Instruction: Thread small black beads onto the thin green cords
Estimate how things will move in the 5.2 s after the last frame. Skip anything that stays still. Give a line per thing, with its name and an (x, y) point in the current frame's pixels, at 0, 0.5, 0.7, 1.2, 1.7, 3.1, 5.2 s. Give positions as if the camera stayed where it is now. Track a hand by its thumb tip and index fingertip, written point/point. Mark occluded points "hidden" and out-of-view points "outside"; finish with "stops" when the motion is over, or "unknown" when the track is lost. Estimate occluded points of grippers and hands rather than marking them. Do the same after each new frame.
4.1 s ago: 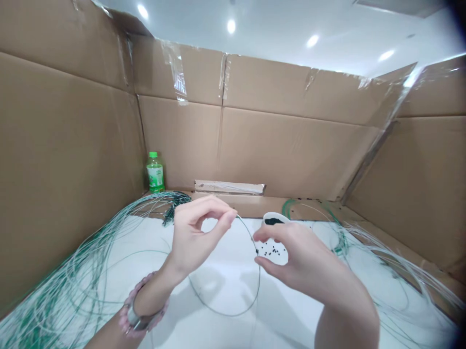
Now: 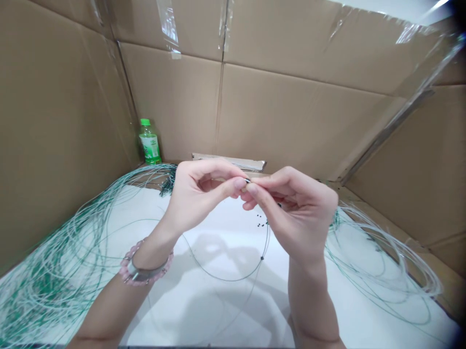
thin green cord with beads: (244, 278) (246, 282) (245, 286) (245, 286) (245, 281) (242, 281) (269, 268)
right hand: (249, 192)/(254, 193) (257, 188)/(259, 186) (254, 190)/(258, 189) (253, 190)/(257, 187) (254, 190)/(256, 193) (253, 190)/(248, 186) (276, 170)/(273, 175)

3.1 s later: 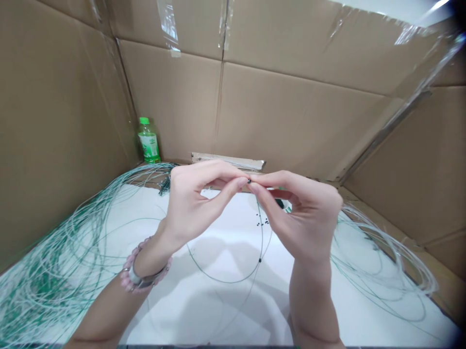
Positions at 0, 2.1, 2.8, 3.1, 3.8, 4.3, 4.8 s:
thin green cord with beads: (243, 279) (270, 267) (248, 268) (249, 271) (249, 269) (252, 267) (254, 269)
small black bead: hidden hidden (248, 174) (248, 177) (248, 176) (254, 178) (254, 187)
right hand: (253, 189)/(248, 185) (276, 170)/(273, 174) (249, 184)/(250, 186) (249, 185)/(252, 188) (255, 181)/(256, 185) (257, 189)/(262, 187) (262, 193)/(260, 194)

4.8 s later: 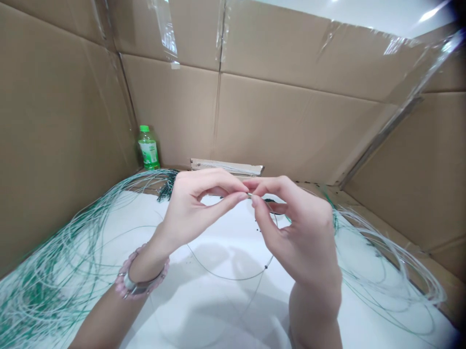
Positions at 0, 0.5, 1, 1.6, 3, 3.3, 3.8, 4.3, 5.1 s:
thin green cord with beads: (246, 278) (245, 279) (243, 281) (245, 280) (240, 289) (238, 280) (240, 281) (241, 286) (245, 281)
small black bead: (248, 194) (248, 194) (243, 187) (246, 190) (245, 185) (243, 184) (246, 187) stops
left hand: (244, 198)/(250, 196) (244, 198)/(253, 196) (243, 189)/(246, 188) (248, 190)/(248, 190) (244, 190)/(253, 190) (242, 190)/(248, 187) (242, 194)/(255, 192) (240, 192)/(247, 192) (243, 186)/(246, 189)
right hand: (255, 201)/(253, 202) (251, 202)/(252, 201) (253, 198)/(254, 196) (253, 200)/(252, 199) (248, 187)/(250, 193) (254, 193)/(255, 192) (253, 196)/(250, 198) (251, 194)/(252, 194) (252, 193)/(246, 190)

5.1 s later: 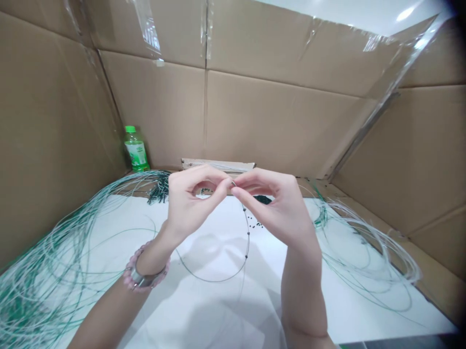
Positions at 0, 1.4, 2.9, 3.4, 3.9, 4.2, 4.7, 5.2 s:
thin green cord with beads: (232, 276) (276, 285) (241, 290) (239, 290) (235, 306) (241, 314) (241, 305) (241, 301)
right hand: (237, 189)/(232, 187) (277, 178)/(276, 183) (245, 198)/(244, 196) (245, 190)/(247, 191) (242, 186)/(245, 189) (247, 189)/(247, 190) (248, 198)/(242, 199) (250, 200)/(247, 204)

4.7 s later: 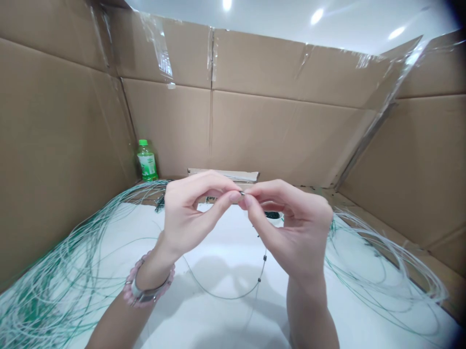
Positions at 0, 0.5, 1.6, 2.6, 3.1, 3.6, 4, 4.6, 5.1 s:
thin green cord with beads: (242, 296) (243, 293) (235, 271) (251, 267) (297, 267) (294, 279) (273, 264) (259, 266) (241, 266)
left hand: (236, 196)/(244, 197) (240, 196)/(248, 197) (234, 189)/(246, 189) (250, 183)/(254, 191) unknown
right hand: (248, 202)/(243, 202) (251, 203)/(247, 206) (244, 191)/(241, 190) (265, 182)/(264, 185) (293, 177)/(292, 181) (280, 178)/(279, 182) (245, 193)/(242, 193) (244, 194)/(243, 190) (246, 185)/(242, 188)

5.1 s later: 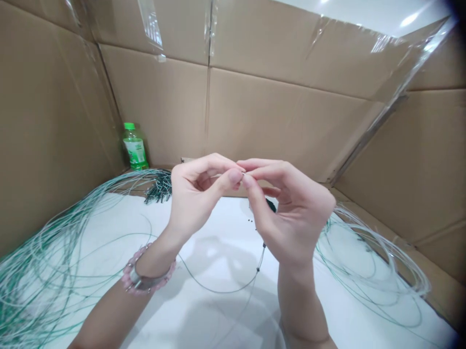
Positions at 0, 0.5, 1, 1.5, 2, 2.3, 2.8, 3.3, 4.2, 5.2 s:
thin green cord with beads: (240, 289) (237, 287) (233, 278) (241, 280) (233, 278) (235, 280) (235, 282) (241, 275) (262, 282) (253, 276)
left hand: (242, 170)/(244, 176) (244, 172)/(247, 173) (244, 175)/(246, 174) (246, 184)/(249, 182) (248, 177)/(250, 178) (248, 177)/(250, 177) (244, 180)/(249, 183) (248, 180)/(248, 183) (256, 186)/(253, 183) (254, 184)/(252, 187)
right hand: (247, 181)/(244, 185) (249, 176)/(247, 181) (253, 182)/(247, 186) (260, 184)/(254, 190) (255, 188)/(254, 187) (251, 187)/(252, 187) (249, 184)/(248, 187) (255, 184)/(253, 185) (265, 179)/(258, 187) (267, 173)/(265, 181)

